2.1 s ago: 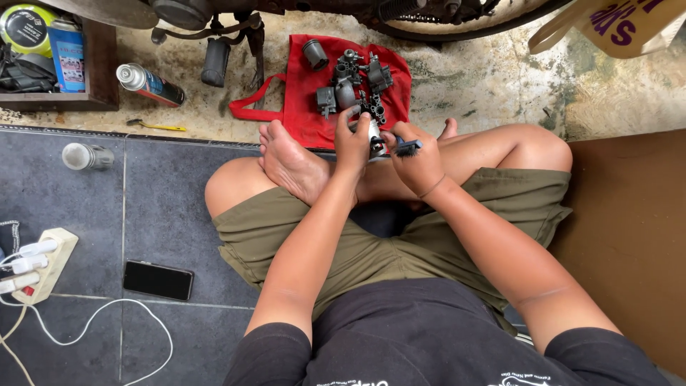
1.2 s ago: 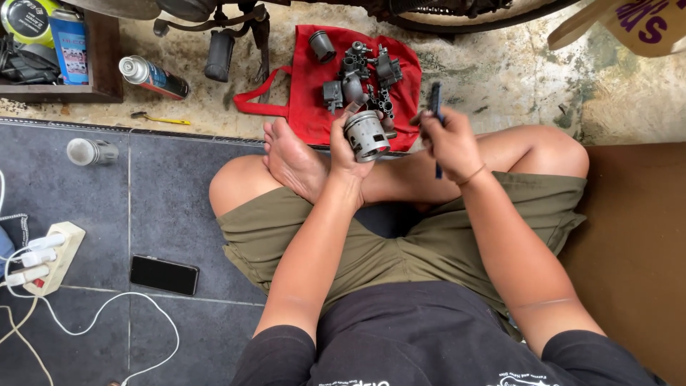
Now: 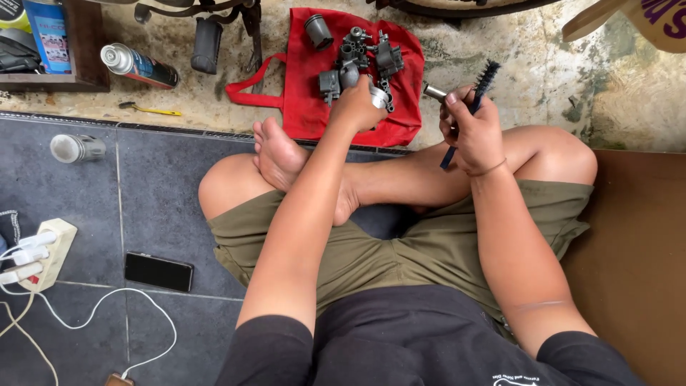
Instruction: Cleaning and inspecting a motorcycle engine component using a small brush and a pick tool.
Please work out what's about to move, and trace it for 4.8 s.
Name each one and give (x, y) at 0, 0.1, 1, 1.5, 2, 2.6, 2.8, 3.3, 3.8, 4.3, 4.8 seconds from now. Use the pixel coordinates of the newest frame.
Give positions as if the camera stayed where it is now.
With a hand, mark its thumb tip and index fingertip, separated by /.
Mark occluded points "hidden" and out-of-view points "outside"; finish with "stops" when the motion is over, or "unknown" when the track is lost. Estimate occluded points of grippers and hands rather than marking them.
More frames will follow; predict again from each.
silver piston with slotted skirt: (377, 98) (378, 99) (383, 90) (357, 108) stops
steel piston pin: (435, 93) (436, 90) (419, 105) (408, 151) (403, 165) (388, 157) (384, 154) (381, 144) (377, 145) (377, 140) (383, 144)
small blue-handled brush: (469, 114) (469, 112) (449, 120) (439, 145) (430, 149) (409, 138) (407, 148) (405, 163) (404, 145) (400, 152) (405, 146)
left hand: (384, 113)/(369, 88) (379, 115)/(369, 87) (398, 96)/(390, 74) (404, 165)/(406, 144) (411, 191)/(410, 146) (392, 176)/(386, 139) (391, 171)/(385, 132) (387, 169)/(380, 129) (386, 166)/(379, 128) (389, 166)/(378, 124) (392, 166)/(382, 131)
right hand: (452, 94)/(448, 103) (450, 93)/(448, 101) (432, 108)/(431, 111) (420, 139)/(426, 145) (408, 150)/(417, 157) (417, 139)/(414, 136) (409, 151)/(403, 147) (404, 162)/(398, 160) (402, 146)/(397, 140) (399, 151)/(397, 149) (399, 152)/(403, 148)

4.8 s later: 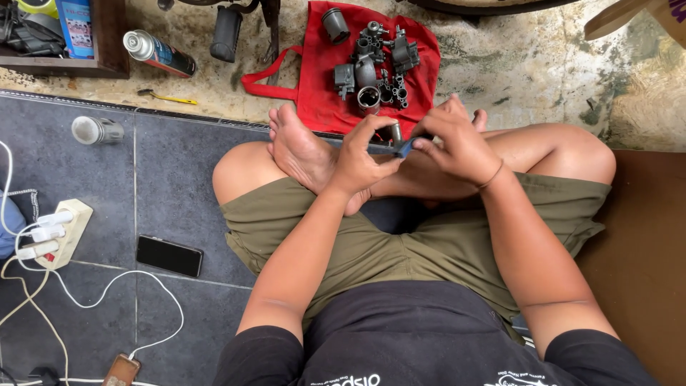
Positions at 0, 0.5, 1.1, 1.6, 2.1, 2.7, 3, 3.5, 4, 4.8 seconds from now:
small blue-handled brush: (418, 137) (429, 130) (432, 128) (430, 136) (440, 125) (435, 134) (439, 125) (445, 121) (444, 117) (447, 122)
right hand: (412, 143)/(416, 140) (421, 136)/(423, 133) (424, 133)/(424, 133) (427, 137)/(430, 140) (424, 128)/(432, 132) (415, 143)/(427, 147) (418, 130)/(428, 133) (425, 124)/(435, 127) (426, 118)/(435, 122) (424, 127)/(436, 129)

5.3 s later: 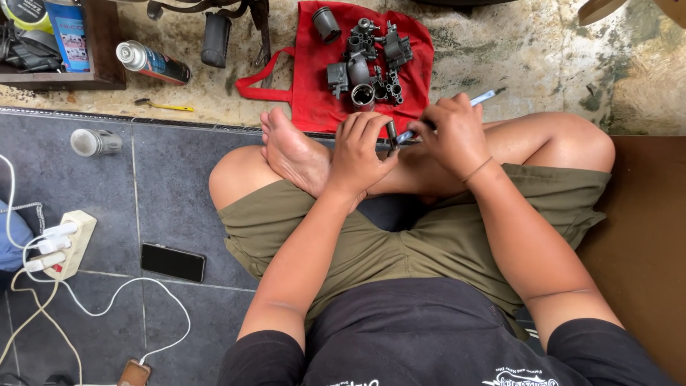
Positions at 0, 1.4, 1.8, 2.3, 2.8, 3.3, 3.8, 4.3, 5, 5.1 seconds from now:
steel piston pin: (391, 135) (395, 138) (399, 141) (396, 136) (400, 141) (382, 121) (383, 121) (396, 132) (398, 137) (399, 139)
small blue-handled brush: (437, 119) (422, 163) (438, 127) (432, 124) (435, 122) (447, 160) (441, 134) (433, 127) (435, 129) (443, 123)
left hand: (395, 150)/(389, 121) (404, 153)/(392, 124) (410, 153)/(395, 125) (405, 148)/(390, 120) (413, 154)/(398, 123) (393, 134)/(372, 107) (394, 137)/(376, 108) (403, 150)/(392, 118) (406, 153)/(394, 123) (406, 156)/(396, 124)
right hand: (411, 126)/(426, 126) (394, 153)/(403, 152) (427, 100)/(425, 125) (421, 104)/(429, 121) (417, 97)/(429, 122) (442, 169)/(434, 146) (447, 147)/(438, 143) (427, 130)/(438, 135) (411, 135)/(430, 139) (419, 125)/(437, 130)

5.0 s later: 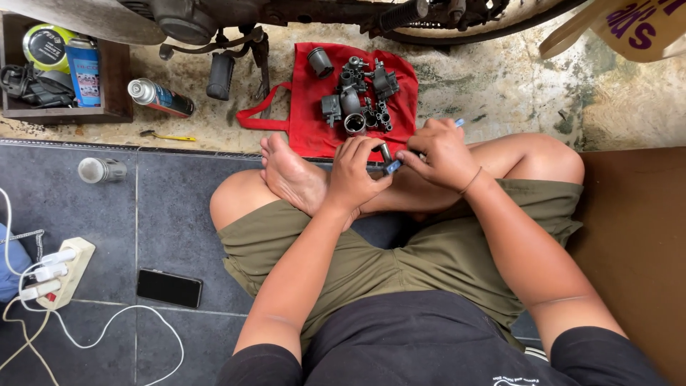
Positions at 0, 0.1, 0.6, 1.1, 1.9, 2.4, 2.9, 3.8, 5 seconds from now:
right hand: (398, 154)/(416, 158) (405, 146)/(422, 150) (406, 147)/(423, 148) (408, 145)/(421, 148) (402, 143)/(419, 146) (401, 152)/(419, 155) (399, 151)/(415, 154) (406, 143)/(420, 148) (404, 142)/(417, 149)

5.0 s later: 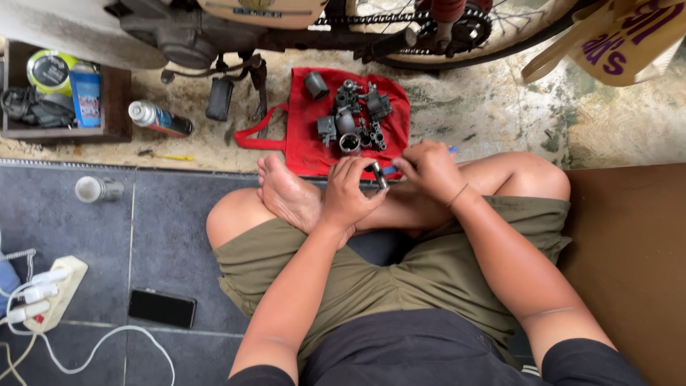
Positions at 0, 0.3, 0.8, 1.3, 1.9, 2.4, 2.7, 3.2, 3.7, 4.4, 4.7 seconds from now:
right hand: (396, 162)/(409, 168) (395, 167)/(409, 172) (398, 161)/(411, 167) (395, 160)/(408, 165) (392, 163)/(405, 168) (394, 161)/(408, 167) (386, 174)/(401, 177) (390, 166)/(404, 172) (386, 177)/(401, 179) (397, 162)/(412, 168) (390, 168)/(405, 172)

